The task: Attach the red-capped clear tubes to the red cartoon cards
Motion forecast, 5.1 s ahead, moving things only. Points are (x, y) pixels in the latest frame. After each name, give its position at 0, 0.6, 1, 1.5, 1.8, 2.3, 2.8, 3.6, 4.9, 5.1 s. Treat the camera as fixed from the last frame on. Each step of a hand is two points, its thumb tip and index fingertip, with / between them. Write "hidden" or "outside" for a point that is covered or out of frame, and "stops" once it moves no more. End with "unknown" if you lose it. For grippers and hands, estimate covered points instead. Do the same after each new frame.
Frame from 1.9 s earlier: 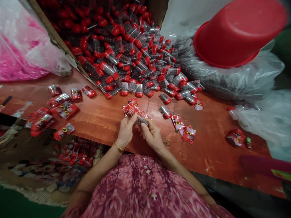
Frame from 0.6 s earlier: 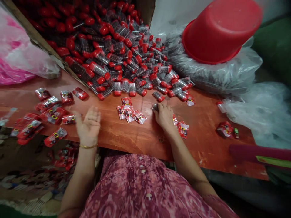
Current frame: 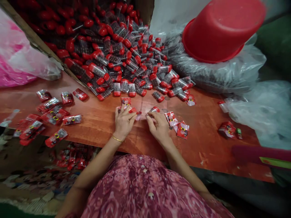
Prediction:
red-capped clear tube: (153, 112) (154, 113) (153, 111) (152, 114) (154, 127) (147, 123) (140, 119) (135, 111) (70, 114) (70, 114)
red cartoon card sleeve: (135, 114) (133, 118) (131, 115) (133, 115) (134, 117) (136, 113) (131, 114) (133, 108) (69, 115) (69, 115)
red-capped clear tube: (158, 96) (158, 96) (158, 96) (158, 96) (158, 96) (158, 96) (158, 96) (158, 96) (148, 114) (144, 118)
left hand: (137, 116)/(138, 114) (136, 119)/(136, 120) (133, 112)/(131, 115) (131, 111)/(130, 114) (134, 113)/(133, 117) (141, 118)/(139, 118) (138, 115)/(138, 117) (136, 113)/(138, 121) (130, 113)/(131, 113) (131, 114)/(131, 112)
right hand: (147, 117)/(145, 115) (137, 117)/(138, 127) (147, 110)/(150, 113) (153, 117)/(154, 117) (155, 128)/(155, 127) (148, 124)/(147, 123) (141, 121)/(140, 120) (138, 119)/(138, 121) (148, 116)/(144, 112) (143, 117)/(139, 115)

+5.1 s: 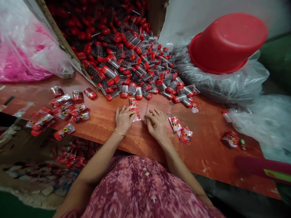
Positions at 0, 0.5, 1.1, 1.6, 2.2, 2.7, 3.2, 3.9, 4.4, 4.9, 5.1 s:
red-capped clear tube: (149, 120) (156, 115) (156, 115) (156, 115) (156, 118) (152, 126) (143, 122) (112, 117) (135, 124) (173, 126) (180, 126)
red cartoon card sleeve: (135, 113) (133, 113) (138, 116) (138, 115) (140, 115) (142, 115) (133, 112) (105, 111) (126, 112) (162, 116) (169, 117)
left hand: (136, 115)/(137, 114) (134, 110)/(134, 110) (139, 116)/(138, 119) (139, 112)/(137, 114) (140, 111)/(138, 114) (142, 112)/(141, 116) (141, 115)/(138, 115) (118, 113)/(122, 116) (135, 113)/(141, 115) (172, 120)/(168, 118) (181, 123)/(174, 120)
right hand: (148, 119)/(145, 117) (144, 117)/(142, 115) (141, 117)/(140, 123) (150, 116)/(152, 115) (158, 122)/(157, 121) (155, 130)/(154, 128) (146, 125)/(146, 124) (120, 123)/(123, 123) (141, 125)/(139, 125) (165, 129)/(161, 125) (170, 130)/(167, 125)

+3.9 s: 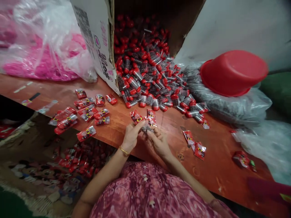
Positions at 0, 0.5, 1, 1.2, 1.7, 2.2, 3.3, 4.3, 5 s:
red-capped clear tube: (144, 125) (170, 134) (204, 141) (209, 142) (204, 132) (196, 134) (114, 118) stops
red cartoon card sleeve: (136, 117) (165, 123) (197, 131) (201, 132) (199, 126) (192, 130) (113, 118) stops
red cartoon card sleeve: hidden hidden hidden hidden hidden hidden (155, 122) (163, 119) (167, 120)
left hand: (146, 121)/(147, 124) (166, 124)/(167, 126) (199, 134)/(192, 132) (207, 138)/(197, 134) (203, 133)/(197, 136) (197, 136)/(191, 139) (158, 126)/(159, 121) (163, 119)/(159, 115) (169, 120)/(162, 122)
right hand: (147, 131)/(147, 131) (170, 136)/(164, 135) (189, 142)/(185, 138) (194, 143)/(189, 139) (195, 139)/(190, 135) (186, 140)/(185, 140) (160, 111)/(157, 106) (168, 120)/(166, 128) (179, 120)/(172, 115)

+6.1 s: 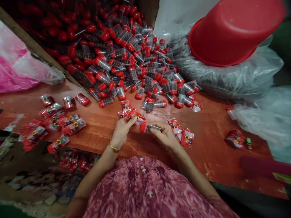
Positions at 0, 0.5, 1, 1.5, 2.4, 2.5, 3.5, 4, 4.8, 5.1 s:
red-capped clear tube: (150, 128) (149, 127) (145, 121) (139, 116) (78, 117) stops
red cartoon card sleeve: (136, 116) (136, 117) (135, 114) (134, 112) (76, 117) stops
red-capped clear tube: (150, 105) (150, 105) (150, 105) (150, 105) (150, 105) (150, 110) (152, 116) (152, 116) (144, 129) (142, 125)
red cartoon card sleeve: hidden hidden hidden hidden (131, 118) (131, 118) (139, 119) (135, 118) (133, 117) (132, 113)
left hand: (139, 117)/(137, 117) (140, 118)/(138, 117) (144, 119)/(141, 120) (144, 119)/(142, 122) (84, 113)/(97, 112) (108, 114)/(112, 112) (134, 118)/(135, 120) (137, 118)/(135, 123) (136, 116)/(134, 120) (139, 116)/(137, 119)
right hand: (150, 129)/(147, 129) (149, 129)/(146, 128) (147, 125)/(144, 123) (143, 122)/(141, 123) (149, 111)/(148, 103) (150, 114)/(148, 107) (143, 117)/(143, 125) (143, 122)/(140, 125) (148, 128)/(144, 127) (146, 125)/(142, 124)

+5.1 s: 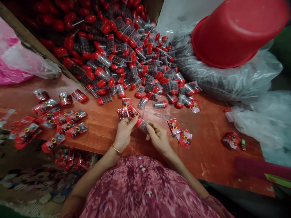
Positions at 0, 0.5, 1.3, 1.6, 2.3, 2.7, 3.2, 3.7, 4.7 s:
red-capped clear tube: (142, 125) (137, 120) (128, 117) (84, 115) (85, 119) stops
red cartoon card sleeve: (132, 113) (130, 113) (124, 115) (81, 115) (84, 120) stops
red-capped clear tube: (143, 103) (143, 103) (143, 103) (141, 104) (150, 115) (151, 113) (152, 114) (155, 126) (143, 118)
red cartoon card sleeve: hidden hidden hidden (129, 116) (131, 117) (134, 110) (135, 116) (134, 114) (134, 113)
left hand: (139, 116)/(137, 119) (140, 116)/(141, 117) (133, 116)/(136, 119) (87, 113)/(96, 112) (129, 115)/(129, 113) (134, 116)/(133, 113) (136, 116)/(134, 120) (135, 114)/(134, 117) (143, 118)/(142, 123)
right hand: (146, 126)/(142, 124) (142, 121)/(139, 121) (134, 122)/(135, 121) (137, 109)/(138, 103) (145, 121)/(145, 119) (138, 114)/(138, 118) (144, 118)/(146, 119) (153, 128)/(154, 126) (143, 121)/(143, 123)

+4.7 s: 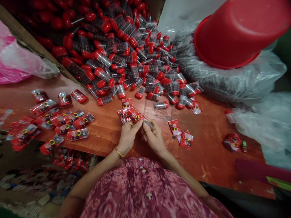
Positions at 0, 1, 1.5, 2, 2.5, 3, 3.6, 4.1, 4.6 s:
red-capped clear tube: (144, 121) (84, 119) stops
red cartoon card sleeve: (134, 114) (83, 120) stops
red-capped clear tube: (153, 97) (153, 114) (156, 117) (161, 116) (161, 116) (161, 116) (164, 113) (159, 126) (152, 130)
red cartoon card sleeve: hidden (130, 118) (132, 116) (139, 117) (137, 116) (138, 118) (137, 118) (137, 119) (137, 121)
left hand: (143, 120)/(142, 125) (125, 117)/(124, 113) (133, 118)/(134, 114) (139, 121)/(138, 125) (137, 115)/(135, 115) (137, 116)/(138, 117) (137, 114)/(135, 116) (138, 115)/(137, 117) (141, 118)/(140, 120)
right hand: (144, 123)/(144, 125) (148, 121)/(148, 119) (143, 122)/(143, 120) (144, 118)/(144, 126) (147, 109)/(145, 114) (141, 117)/(140, 125) (156, 111)/(161, 114) (154, 128)/(153, 124) (146, 133)/(144, 132)

